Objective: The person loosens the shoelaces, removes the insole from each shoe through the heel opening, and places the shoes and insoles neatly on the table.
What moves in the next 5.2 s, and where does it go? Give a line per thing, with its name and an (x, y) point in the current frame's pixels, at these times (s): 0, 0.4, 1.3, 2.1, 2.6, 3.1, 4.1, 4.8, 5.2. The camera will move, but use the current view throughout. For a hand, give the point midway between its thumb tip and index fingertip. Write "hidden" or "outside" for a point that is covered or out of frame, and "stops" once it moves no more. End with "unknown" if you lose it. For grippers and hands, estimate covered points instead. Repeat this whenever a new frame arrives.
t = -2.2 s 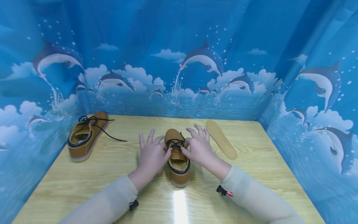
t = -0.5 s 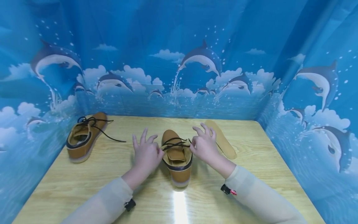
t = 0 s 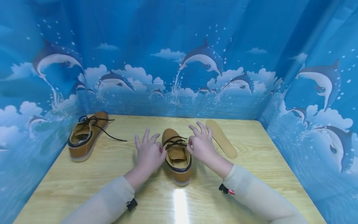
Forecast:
left hand: (163, 153) (166, 153) (166, 152) (165, 133) (166, 129) (170, 130) (167, 134) (161, 138) (159, 141)

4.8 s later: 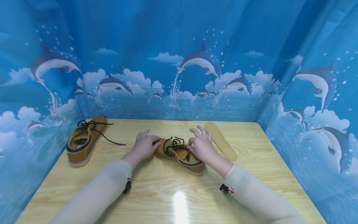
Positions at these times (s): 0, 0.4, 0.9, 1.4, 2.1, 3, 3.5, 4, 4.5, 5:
left hand: (160, 141) (158, 144) (159, 145) (159, 149) stops
right hand: (188, 149) (187, 146) (194, 146) (195, 147) (194, 143) (192, 151) (193, 154) (194, 151) (193, 147) (193, 146)

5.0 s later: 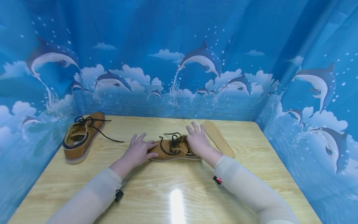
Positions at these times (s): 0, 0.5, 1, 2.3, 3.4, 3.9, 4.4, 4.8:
tan insole: hidden hidden (191, 146) (192, 144) (202, 139) (210, 143) (217, 143) (225, 140)
right hand: (191, 145) (190, 147) (189, 142) (188, 140) (203, 132) (215, 137) (225, 137) (233, 135)

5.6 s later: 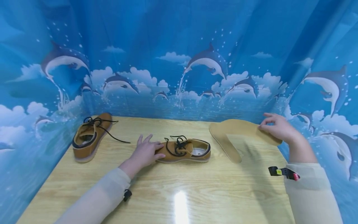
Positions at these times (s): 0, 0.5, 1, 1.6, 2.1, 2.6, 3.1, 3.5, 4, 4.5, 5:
tan insole: (246, 129) (254, 131) (255, 135) (253, 138) (249, 141) stops
right hand: (259, 128) (264, 131) (266, 136) (265, 140) (260, 146) (259, 150) (261, 148) (260, 142) (250, 136) (237, 136) (224, 138)

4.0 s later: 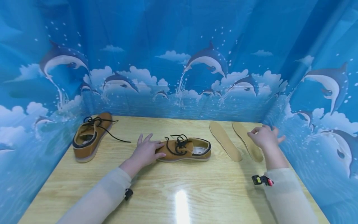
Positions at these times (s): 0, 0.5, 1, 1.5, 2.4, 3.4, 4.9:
brown leather shoe with black laces: (183, 150) (183, 150) (183, 150) (183, 150) (183, 150) (171, 148) (167, 147)
right hand: (250, 134) (238, 135) (224, 137) (215, 139) (206, 144) (194, 147) (181, 156)

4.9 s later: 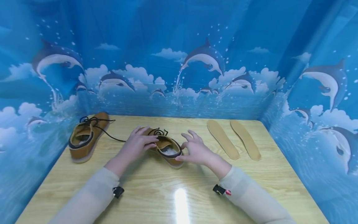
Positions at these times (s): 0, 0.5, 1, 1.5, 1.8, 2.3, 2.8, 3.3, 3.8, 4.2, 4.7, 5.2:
brown leather shoe with black laces: (164, 147) (161, 147) (160, 146) (160, 148) (157, 148) (149, 147) (134, 145) (122, 143) (117, 140) stops
left hand: (157, 143) (152, 142) (149, 137) (151, 142) (148, 141) (138, 135) (122, 133) (108, 131) (102, 129) (103, 127) (109, 125) (121, 127)
right hand: (178, 156) (174, 155) (187, 142) (196, 136) (198, 137) (200, 137) unknown

